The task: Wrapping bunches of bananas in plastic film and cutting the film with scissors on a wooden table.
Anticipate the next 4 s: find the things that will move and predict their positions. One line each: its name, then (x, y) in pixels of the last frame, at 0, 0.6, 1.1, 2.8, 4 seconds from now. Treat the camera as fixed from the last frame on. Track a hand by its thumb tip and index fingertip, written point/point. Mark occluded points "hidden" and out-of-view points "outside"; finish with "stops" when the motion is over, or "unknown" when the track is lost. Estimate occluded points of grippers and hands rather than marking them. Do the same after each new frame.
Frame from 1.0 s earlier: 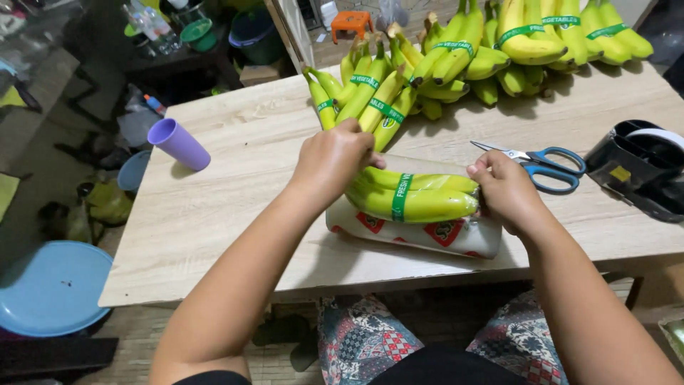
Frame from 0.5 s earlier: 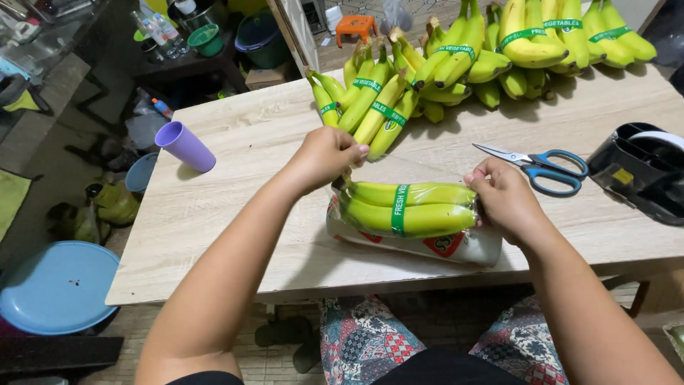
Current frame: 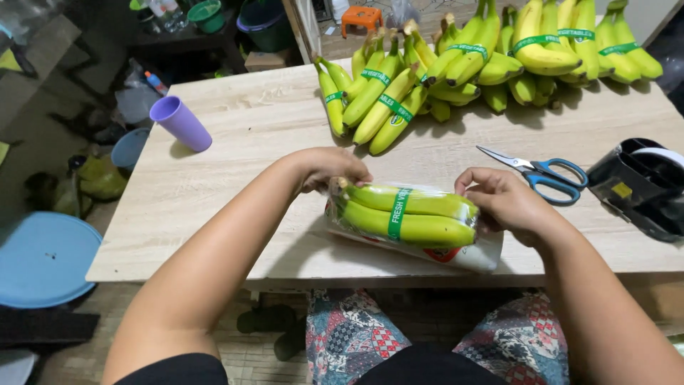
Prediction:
banded green banana bunch in clear film: (405, 214) (392, 221) (420, 184) (439, 153) (459, 97)
white and red plastic film roll: (415, 242) (415, 242) (432, 245) (447, 175) (447, 175)
blue-handled scissors: (538, 174) (538, 174) (538, 174) (634, 243) (366, 222)
left hand: (364, 180)/(363, 185) (367, 178)/(372, 183) (392, 245)/(347, 177) (414, 179)/(432, 121) (422, 135)/(431, 84)
right hand: (466, 195)/(457, 194) (422, 266)/(413, 194) (427, 221)/(415, 211) (649, 291)/(615, 212) (381, 234)/(363, 211)

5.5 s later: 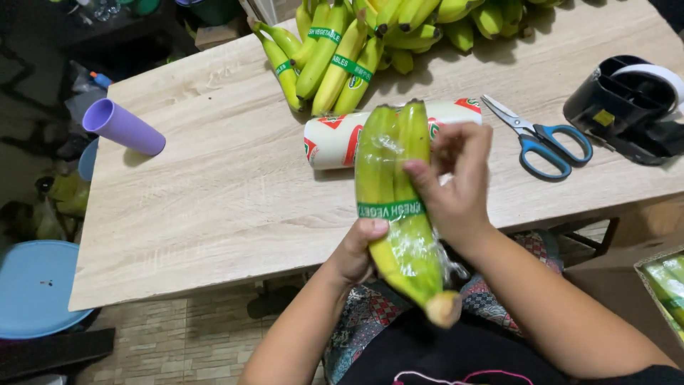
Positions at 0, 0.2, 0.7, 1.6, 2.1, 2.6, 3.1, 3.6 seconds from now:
banded green banana bunch in clear film: (398, 203) (402, 201) (357, 193) (346, 195) (347, 194) (357, 203) (347, 193) (333, 189)
left hand: (397, 218)/(413, 205) (404, 220)/(419, 204) (373, 230)/(382, 165) (370, 231)/(369, 170) (367, 224)/(364, 181) (377, 243)/(387, 195) (369, 223)/(376, 186) (357, 207)/(350, 176)
right hand: (413, 160)/(436, 137) (417, 153)/(405, 136) (431, 264)/(430, 197) (459, 200)/(456, 203) (466, 187)/(476, 190) (441, 254)/(418, 250) (439, 251)/(424, 218) (437, 184)/(442, 194)

